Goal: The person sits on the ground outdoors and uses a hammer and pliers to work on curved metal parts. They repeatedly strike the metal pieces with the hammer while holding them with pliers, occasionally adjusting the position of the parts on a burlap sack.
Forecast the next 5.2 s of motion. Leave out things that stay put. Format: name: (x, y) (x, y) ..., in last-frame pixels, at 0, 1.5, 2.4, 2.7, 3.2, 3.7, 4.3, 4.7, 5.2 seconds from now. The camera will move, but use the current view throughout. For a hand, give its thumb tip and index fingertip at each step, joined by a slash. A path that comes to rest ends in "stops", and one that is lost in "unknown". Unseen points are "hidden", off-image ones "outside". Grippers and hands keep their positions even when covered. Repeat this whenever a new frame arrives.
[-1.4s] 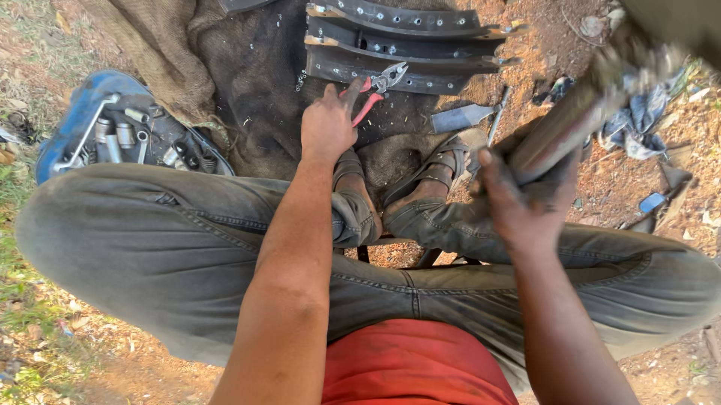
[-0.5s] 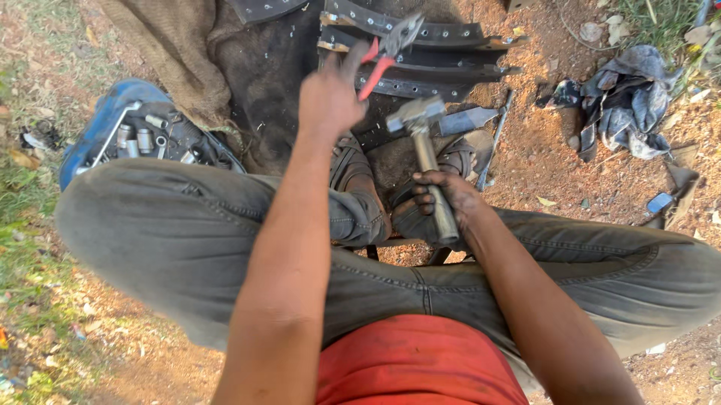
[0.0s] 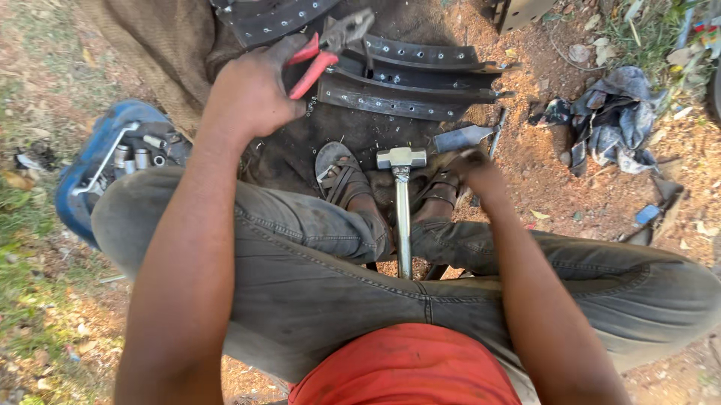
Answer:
red-handled pliers: (328, 48) outside outside outside outside outside outside outside outside
curved metal brake shoe: (406, 81) (339, 46) (327, 40) (330, 32) (327, 31) (323, 37) (323, 44) (322, 49) (327, 54)
left hand: (300, 109)/(299, 34) outside outside outside outside outside outside outside outside
right hand: (455, 164)/(463, 158) (280, 152)/(285, 142) (430, 119)/(436, 111) (418, 125)/(417, 102) (438, 66)/(440, 50) (417, 53)/(416, 50) (414, 69)/(412, 47) (419, 70)/(416, 51) (321, 174)/(326, 162)

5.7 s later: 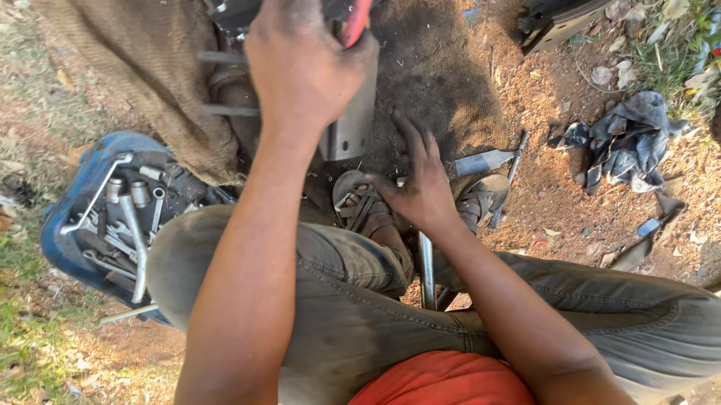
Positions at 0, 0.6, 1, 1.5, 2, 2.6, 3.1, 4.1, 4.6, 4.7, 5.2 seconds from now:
steel hammer: (425, 245) (425, 245) (425, 245) (425, 236) (451, 224) (447, 215) (448, 215) (435, 128) (440, 220) (431, 222) (440, 220)
red-handled pliers: (357, 20) (347, 21) (340, 29) (355, 43) (405, 132) (386, 118) (383, 115) (392, 123) (380, 101) (371, 97) (323, 95)
curved metal brake shoe: (349, 110) (396, 103) (430, 106) (407, 105) stops
left hand: (356, 28)/outside (373, 10)/(334, 12) (341, 58)/outside (338, 104)/(334, 28) (368, 178)/(359, 140) (378, 165)/(355, 135) (375, 160)/(356, 133) (373, 163)/(367, 124) (377, 151)/(356, 121) (372, 149)/(337, 111) (324, 151)/(292, 109)
right hand: (372, 183)/(402, 119) (435, 138)/(457, 127) (464, 143)/(472, 134) (421, 239)/(437, 222) (434, 209)/(433, 211) (434, 231)/(432, 231) (430, 222)/(433, 222) (427, 184)/(457, 139) (426, 238)/(427, 235) (420, 237)/(423, 236) (421, 227)/(430, 228)

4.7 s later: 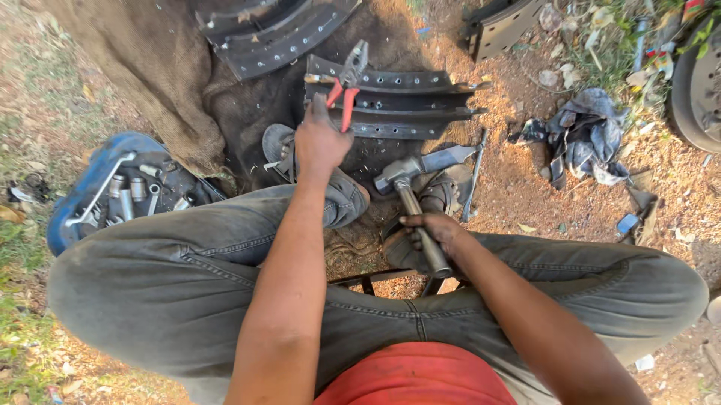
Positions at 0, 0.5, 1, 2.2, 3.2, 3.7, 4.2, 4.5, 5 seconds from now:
steel hammer: (412, 206) (423, 206) (417, 212) (413, 198) (414, 200) (422, 168) (381, 145) (411, 170) (414, 206)
red-handled pliers: (348, 82) (294, 62) (332, 101) (348, 124) (348, 127) (344, 130) (339, 134) (346, 124) (337, 99)
left hand: (351, 130)/(318, 95) (297, 114)/(268, 73) (312, 149)/(296, 109) (314, 143)/(319, 117) (313, 143)/(319, 119) (312, 146)/(318, 116) (319, 136)/(323, 121) (317, 139)/(323, 113) (315, 137)/(308, 107)
right hand: (403, 221)/(408, 224) (407, 216)/(416, 219) (406, 226)/(417, 231) (406, 212)/(407, 214) (406, 213)/(408, 216) (420, 211)/(437, 170) (390, 193)/(399, 150) (403, 206)/(418, 176) (405, 221)/(411, 222)

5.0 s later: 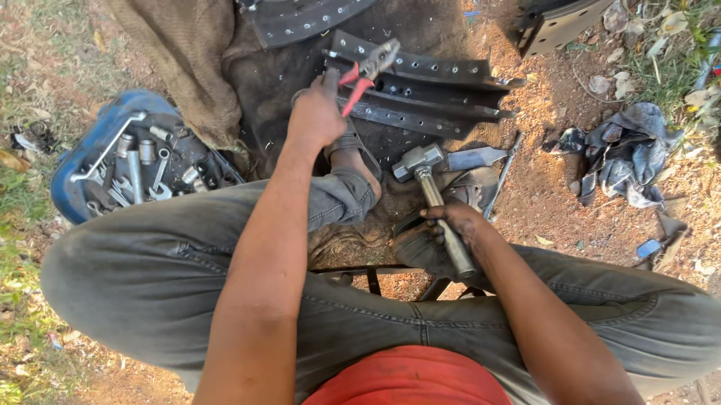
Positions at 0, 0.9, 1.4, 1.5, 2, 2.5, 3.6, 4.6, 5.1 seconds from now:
steel hammer: (434, 198) (431, 195) (428, 194) (427, 187) (452, 97) (447, 189) (431, 199) (438, 64) (440, 184)
red-handled pliers: (365, 73) (380, 91) (379, 92) (378, 91) (384, 91) (382, 74) (390, 62) (392, 68) (384, 50)
left hand: (337, 114)/(333, 79) (366, 133)/(350, 98) (362, 133)/(349, 101) (361, 131)/(347, 99) (359, 131)/(352, 97) (361, 121)/(351, 88) (376, 108)/(361, 79) (375, 113)/(363, 83) (373, 100)/(358, 69)
right hand: (422, 213)/(428, 214) (419, 211)/(426, 214) (416, 218)/(429, 204) (418, 220)/(438, 185) (426, 140)/(473, 102) (435, 226)/(451, 197) (422, 221)/(433, 201) (426, 112)/(455, 77) (430, 217)/(443, 207)

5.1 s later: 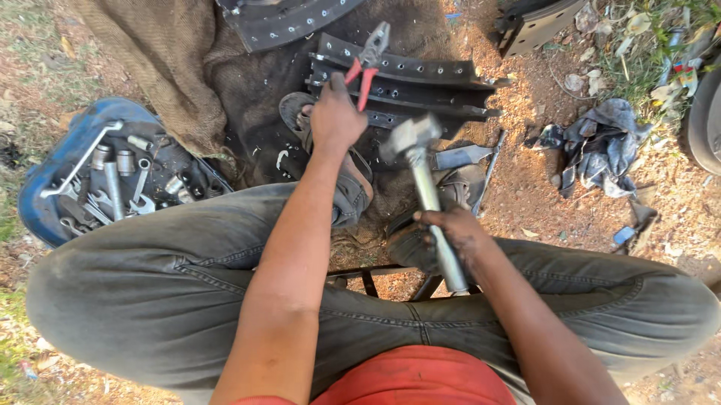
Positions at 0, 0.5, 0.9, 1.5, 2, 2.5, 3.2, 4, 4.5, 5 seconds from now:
steel hammer: (426, 189) (398, 196) stops
red-handled pliers: (366, 63) (313, 22) outside outside outside outside (589, 85) (153, 33) (219, 57) (225, 60)
curved metal brake shoe: (399, 88) (399, 91) (386, 79) (309, 60) (305, 59) (313, 56) (405, 85) (405, 85) (410, 87) (398, 85)
left hand: (357, 111)/(341, 81) (327, 76)/(297, 48) (380, 0)/outside outside outside outside (540, 108)/(553, 71) (184, 69)/(142, 22) (216, 123)/(181, 78) (229, 130)/(195, 92)
right hand: (418, 221)/(430, 211) (448, 132)/(475, 108) (422, 107)/(468, 57) (273, 151)/(265, 110) (394, 127)/(398, 108) (405, 130)/(412, 117) (423, 189)/(422, 182) (298, 148)/(294, 129) (472, 117)/(480, 77) (473, 101)/(461, 80)

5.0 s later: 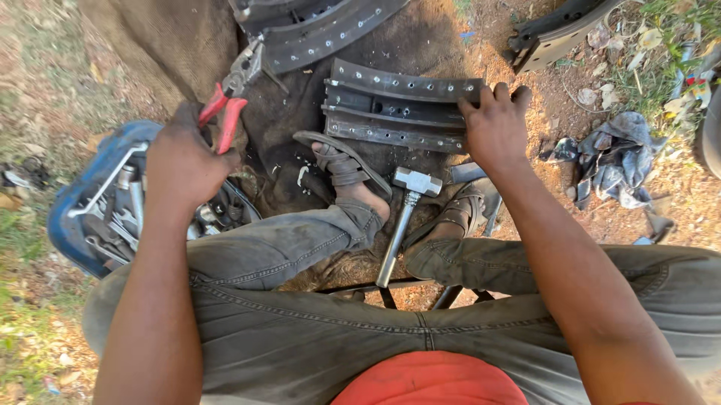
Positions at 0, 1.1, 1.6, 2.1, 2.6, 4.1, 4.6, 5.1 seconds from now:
steel hammer: (404, 216) (394, 220) (414, 213) (428, 210) (426, 213) (402, 124) (427, 220) (424, 217)
red-handled pliers: (231, 92) (350, 84) (361, 83) (359, 82) (360, 88) (353, 102) (366, 95) (363, 136)
curved metal brake shoe: (402, 109) (417, 115) stops
left hand: (235, 158)/(202, 123) (324, 128)/(316, 86) (335, 124)/(335, 81) (337, 131)/(334, 85) (334, 131)/(336, 83) (336, 132)/(338, 84) (332, 132)/(341, 85) (331, 160)/(344, 124)
right hand: (478, 124)/(465, 103) (388, 229)/(403, 230) (401, 215)/(407, 221) (414, 236)/(420, 238) (412, 239)/(420, 240) (397, 170)/(419, 131) (419, 250)/(421, 253) (416, 238)/(414, 242)

